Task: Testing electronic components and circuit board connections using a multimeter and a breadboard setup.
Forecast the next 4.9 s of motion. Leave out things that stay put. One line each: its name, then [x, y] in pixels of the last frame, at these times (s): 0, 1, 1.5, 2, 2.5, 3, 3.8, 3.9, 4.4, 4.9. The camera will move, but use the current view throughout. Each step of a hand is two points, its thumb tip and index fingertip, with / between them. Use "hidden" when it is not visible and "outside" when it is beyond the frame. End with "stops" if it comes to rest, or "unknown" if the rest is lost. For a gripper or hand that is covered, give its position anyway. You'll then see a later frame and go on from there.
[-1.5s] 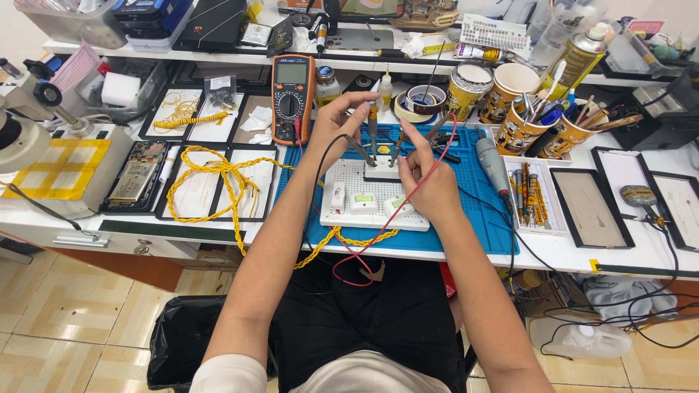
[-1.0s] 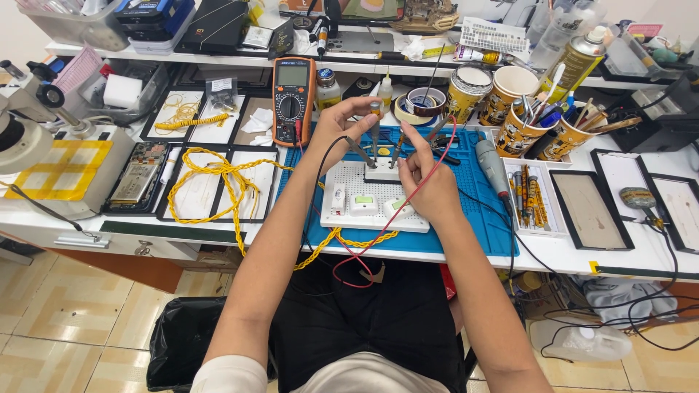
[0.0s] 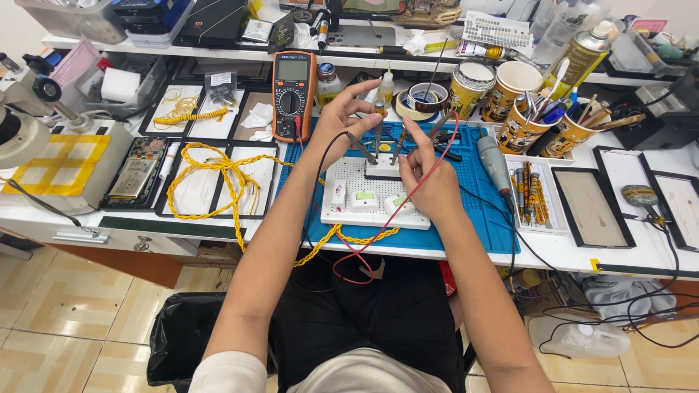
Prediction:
left hand: [380, 115]/[377, 85] [381, 117]/[371, 92] [380, 117]/[375, 94] [379, 114]/[379, 89] [378, 114]/[368, 103] [381, 112]/[384, 93] stops
right hand: [404, 160]/[408, 121] [403, 160]/[408, 121] [404, 161]/[409, 122] [406, 158]/[409, 120] [404, 161]/[410, 123] [399, 158]/[405, 120] [396, 149]/[400, 115] [394, 148]/[397, 113] [390, 151]/[388, 114] [396, 151]/[399, 112]

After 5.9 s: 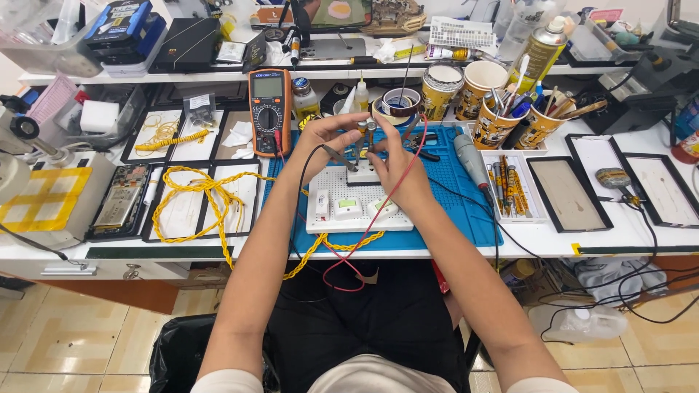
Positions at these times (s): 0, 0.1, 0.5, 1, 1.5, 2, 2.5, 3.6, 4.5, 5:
left hand: [362, 131]/[366, 111] [361, 132]/[365, 111] [353, 119]/[354, 96] [351, 121]/[351, 100] [352, 122]/[354, 106] [351, 121]/[337, 111] [352, 123]/[338, 110] [353, 124]/[346, 88] [350, 121]/[345, 93] [357, 130]/[350, 101]

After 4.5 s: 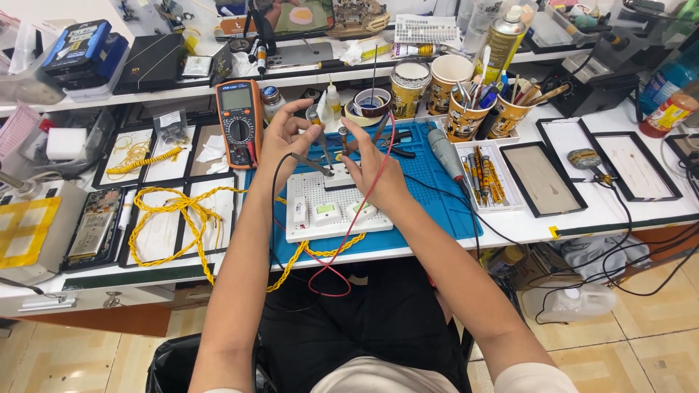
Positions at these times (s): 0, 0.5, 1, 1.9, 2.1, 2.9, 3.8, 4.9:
left hand: [319, 127]/[312, 99] [328, 134]/[317, 106] [333, 140]/[327, 115] [331, 136]/[327, 114] [323, 128]/[317, 107] [320, 124]/[317, 102] [325, 132]/[326, 111] [321, 128]/[312, 102]

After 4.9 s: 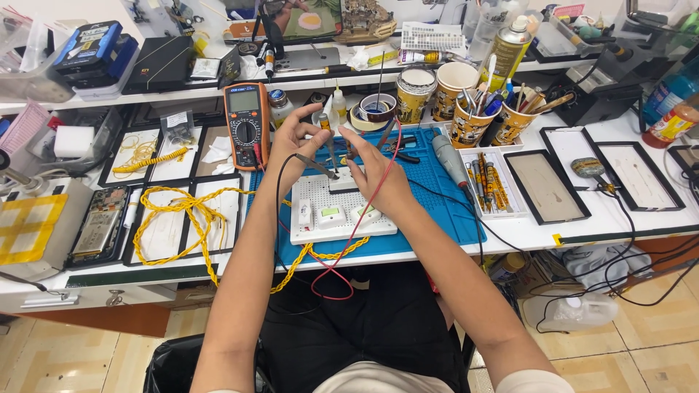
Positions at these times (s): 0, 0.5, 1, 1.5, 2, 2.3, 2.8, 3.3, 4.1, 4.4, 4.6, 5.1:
small screwdriver with orange and silver handle: [329, 142] [332, 143] [339, 149] [342, 150] [331, 140] stops
left hand: [328, 130]/[320, 105] [331, 133]/[328, 107] [342, 145]/[337, 123] [344, 150]/[340, 127] [334, 133]/[326, 103] [332, 130]/[331, 107] [334, 134]/[321, 109] [334, 132]/[328, 114] [333, 134]/[327, 107] [338, 139]/[325, 122] [335, 133]/[333, 113] [332, 134]/[309, 131]
right hand: [349, 162]/[339, 128] [352, 162]/[349, 126] [353, 160]/[350, 148] [353, 160]/[350, 146] [352, 160]/[357, 119] [351, 160]/[348, 123] stops

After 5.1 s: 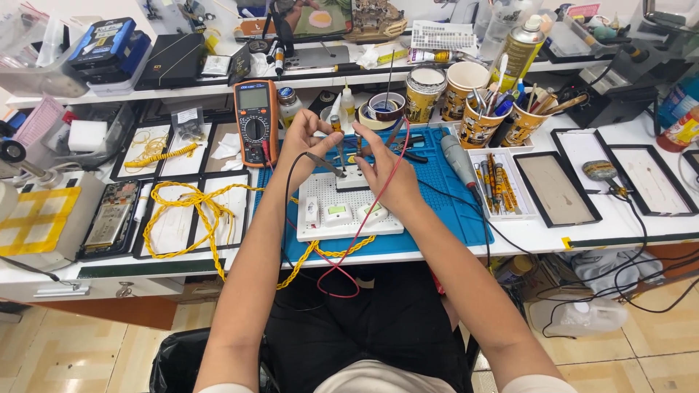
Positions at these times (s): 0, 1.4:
left hand: [339, 133]/[316, 130] [186, 227]/[218, 243]

